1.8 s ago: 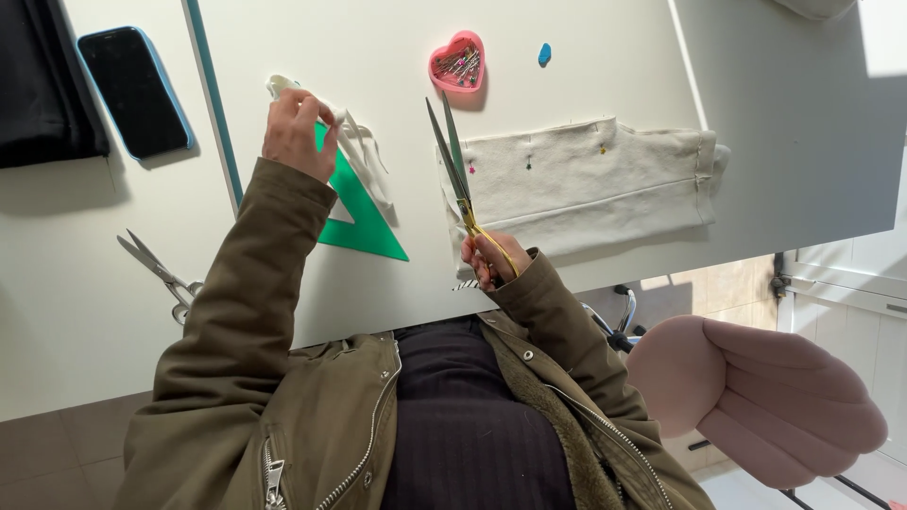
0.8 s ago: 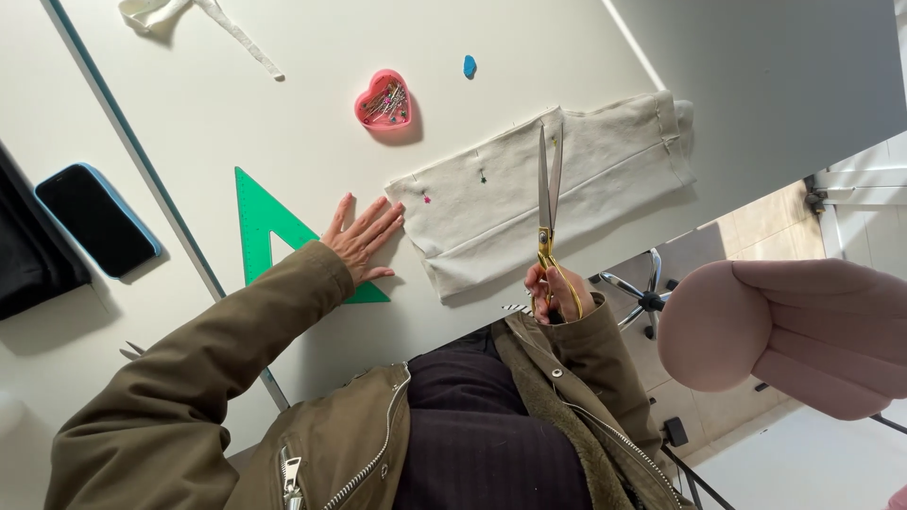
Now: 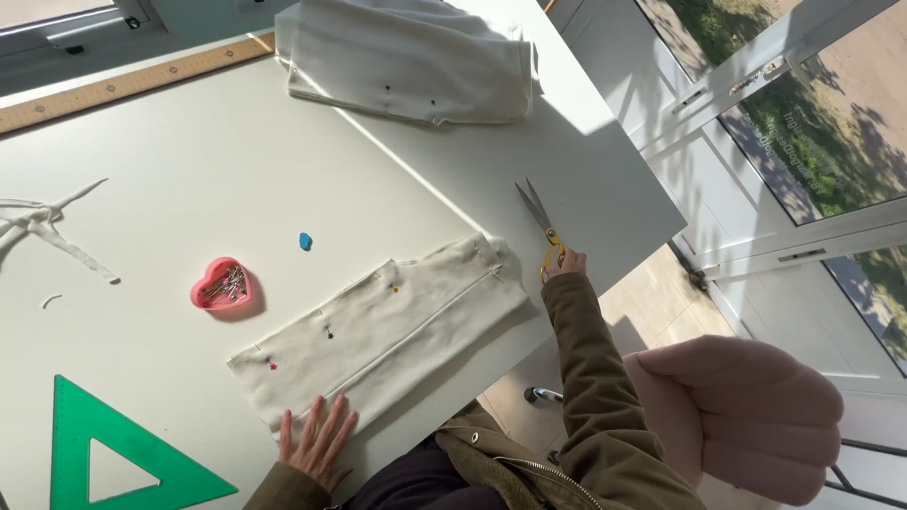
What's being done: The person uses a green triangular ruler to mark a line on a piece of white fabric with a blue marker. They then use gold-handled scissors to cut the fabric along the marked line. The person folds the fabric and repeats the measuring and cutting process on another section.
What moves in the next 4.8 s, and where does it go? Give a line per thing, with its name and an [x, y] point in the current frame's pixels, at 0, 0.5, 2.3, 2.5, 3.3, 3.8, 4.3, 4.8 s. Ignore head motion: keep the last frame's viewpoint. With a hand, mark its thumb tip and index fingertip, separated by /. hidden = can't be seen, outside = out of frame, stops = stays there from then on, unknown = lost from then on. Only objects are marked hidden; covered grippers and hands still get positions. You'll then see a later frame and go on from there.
gold-handled scissors: [550, 235] [541, 216] stops
pinned white fabric garment: [385, 340] [385, 340] [358, 282] [393, 280] [403, 274] [405, 297] [417, 328] [409, 341]
left hand: [354, 479]/[353, 414] [354, 434]/[316, 401] unknown
right hand: [546, 267]/[563, 245] [477, 297]/[482, 260] [536, 201]/[533, 193] [527, 200]/[529, 192] [505, 246]/[501, 243] [494, 299]/[489, 290] [490, 310]/[461, 297] [501, 319]/[469, 302]

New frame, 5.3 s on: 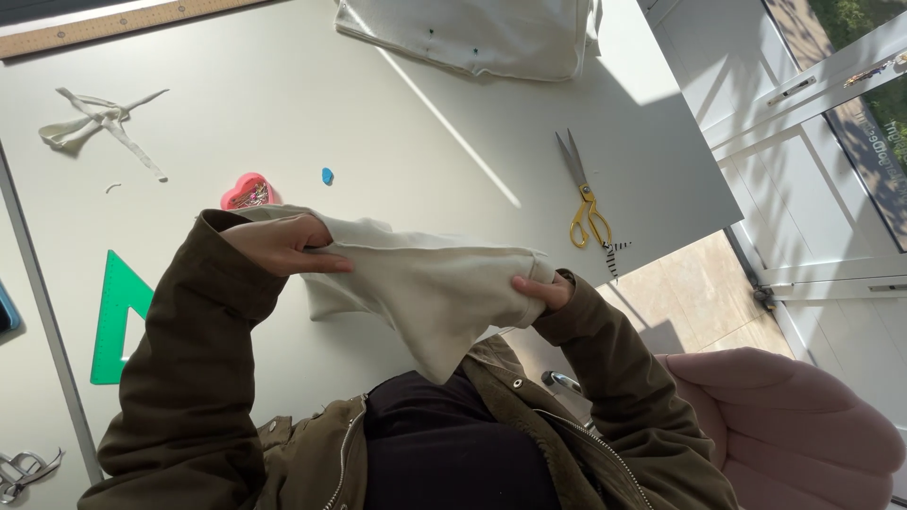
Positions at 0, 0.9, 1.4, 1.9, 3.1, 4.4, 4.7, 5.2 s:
pinned white fabric garment: [425, 283] [573, 129] [625, 124] [553, 180] [389, 298] [358, 249] [343, 249] [342, 253]
left hand: [346, 271]/[310, 267] [431, 204]/[433, 183] [414, 239]/[414, 217] [299, 248]/[292, 239] [295, 356]/[271, 363] [195, 266]/[206, 253] [362, 351]/[365, 307] [356, 377]/[366, 329]
right hand: [524, 282]/[499, 264] [691, 101]/[702, 66] unknown

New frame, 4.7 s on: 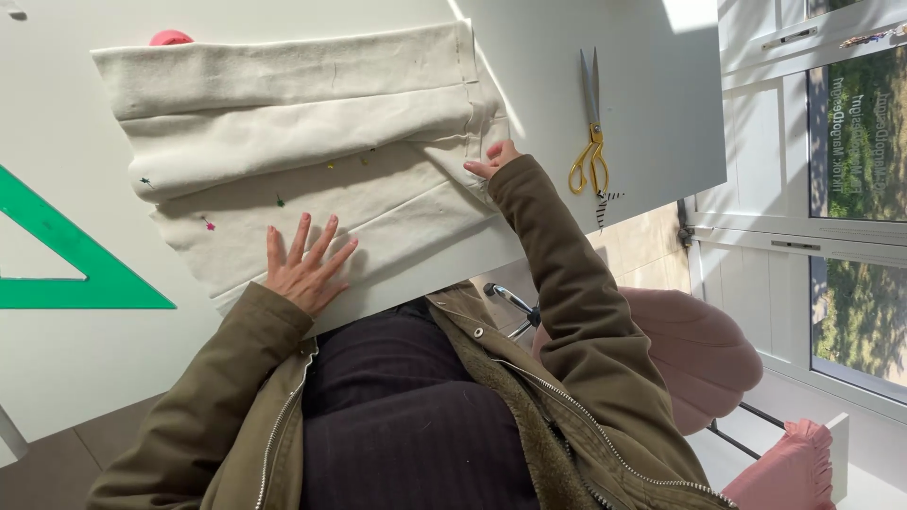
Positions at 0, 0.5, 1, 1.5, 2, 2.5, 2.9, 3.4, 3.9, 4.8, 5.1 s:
pinned white fabric garment: [323, 163] [323, 169] [323, 167] [334, 175] [359, 182] [359, 205] [374, 228] [377, 217] [374, 216] [380, 229] [360, 225]
left hand: [344, 289]/[350, 240] [335, 314]/[348, 262] [334, 317]/[349, 265] [313, 294]/[327, 244] [189, 97]/[151, 42] [186, 284]/[172, 273] [238, 339]/[226, 334] [257, 330]/[218, 314] [258, 319]/[217, 318] [250, 303]/[201, 256] [225, 308]/[176, 257]
right hand: [469, 164]/[493, 151] [498, 137]/[501, 135] [492, 115]/[496, 111] [488, 154]/[486, 148] [478, 61]/[474, 11] [556, 163]/[561, 151] [549, 206]/[551, 198] [534, 193]/[543, 174] [507, 184]/[510, 178] [521, 214]/[520, 192] [567, 199]/[563, 179]

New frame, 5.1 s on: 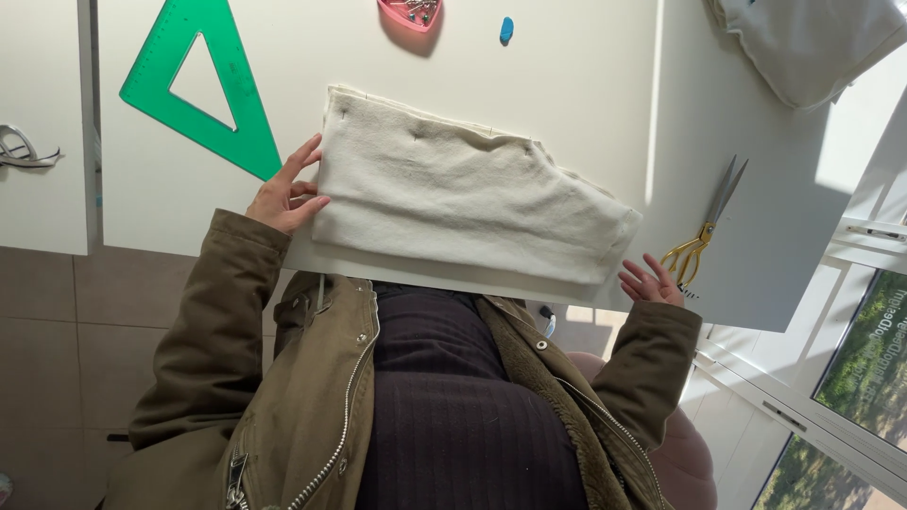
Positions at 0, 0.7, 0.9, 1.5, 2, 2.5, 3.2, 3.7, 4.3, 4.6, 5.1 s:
pinned white fabric garment: [471, 198] [485, 217] [485, 217] [475, 216] [455, 208] [470, 204] [475, 192] [495, 209] [499, 208] [525, 253] [499, 220]
left hand: [326, 204]/[314, 137] [443, 210]/[438, 155] [427, 192]/[421, 139] [391, 140]/[395, 84] [355, 130]/[342, 100] [364, 134]/[365, 100] [396, 258]/[428, 231] [399, 241]/[432, 228] [406, 228]/[424, 217] [392, 194]/[394, 173] [411, 199]/[426, 153]
right hand: [646, 274]/[648, 256] [510, 220]/[534, 184] [532, 219]/[558, 187] [594, 233]/[624, 192] [620, 216]/[629, 212] [599, 273]/[605, 271] [592, 277]/[604, 272] [582, 297]/[586, 272] [596, 296]/[600, 272] [687, 295]/[700, 284] [581, 247]/[610, 211]

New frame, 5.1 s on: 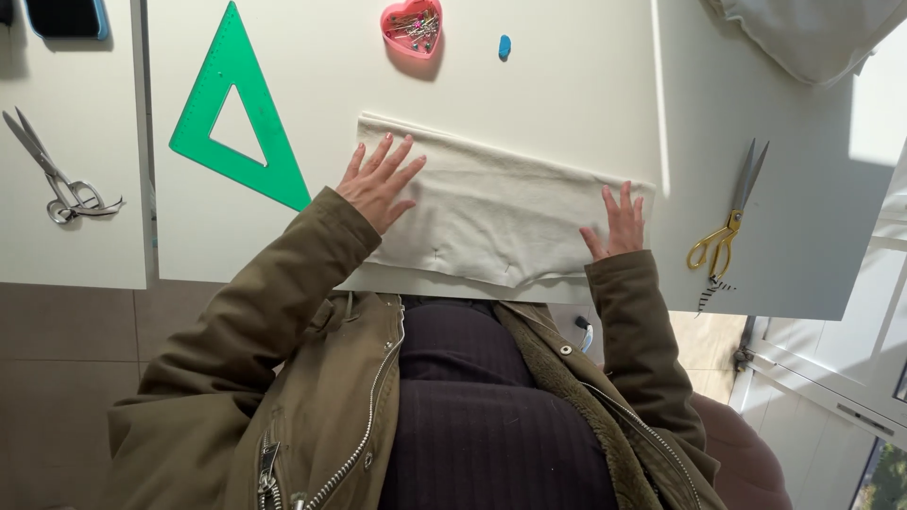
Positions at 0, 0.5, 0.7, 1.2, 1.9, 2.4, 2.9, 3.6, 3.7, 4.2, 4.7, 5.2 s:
pinned white fabric garment: [496, 213] [500, 220] [484, 223] [476, 209] [485, 204] [498, 222] [498, 225] [417, 240] [408, 245] [504, 236] [515, 235] [515, 235]
left hand: [409, 200]/[417, 155] [386, 167]/[388, 131] [370, 155]/[379, 129] [364, 139]/[371, 125] [365, 127]/[356, 120] [360, 149]/[349, 138] [422, 205]/[427, 148] [321, 161]/[318, 166] [313, 165]/[312, 171] [412, 137]/[415, 116] [499, 223]/[514, 180] [382, 157]/[375, 130]
right hand: [583, 232]/[608, 193] [571, 233]/[596, 192] [620, 215]/[631, 185] [625, 194]/[640, 177] [631, 200]/[635, 202] [649, 215]/[660, 209] [568, 232]/[601, 195] [580, 214]/[613, 178] [583, 213]/[614, 176] [605, 226]/[639, 192] [600, 231]/[629, 196] [592, 229]/[618, 191]

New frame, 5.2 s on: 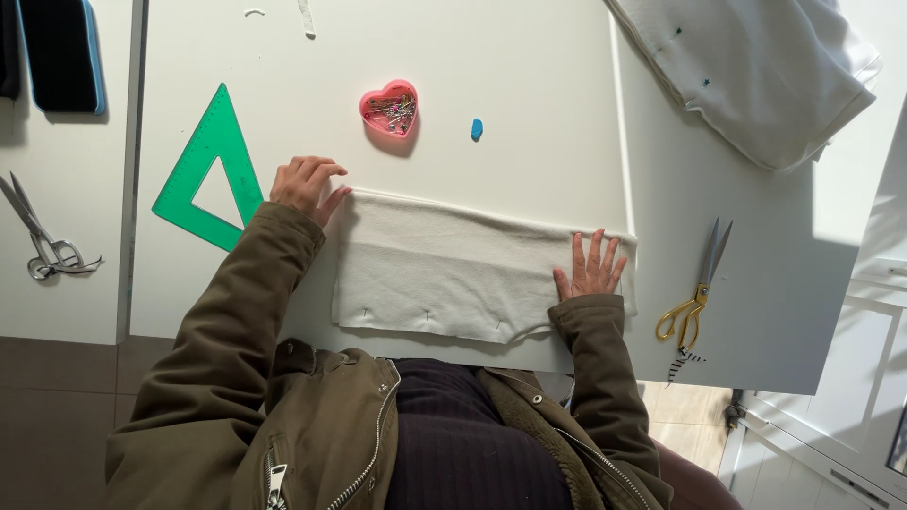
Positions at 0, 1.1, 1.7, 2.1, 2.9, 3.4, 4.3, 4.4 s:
left hand: [350, 191]/[344, 165] [367, 191]/[355, 185] [403, 229]/[411, 201] [426, 250]/[423, 196] [372, 199]/[367, 183] [372, 195]/[358, 187] [414, 265]/[421, 216] [382, 256]/[380, 202]
right hand: [555, 268]/[579, 233] [389, 202]/[395, 195] [405, 254]/[411, 208] [415, 256]/[426, 206] [519, 250]/[543, 213] stops

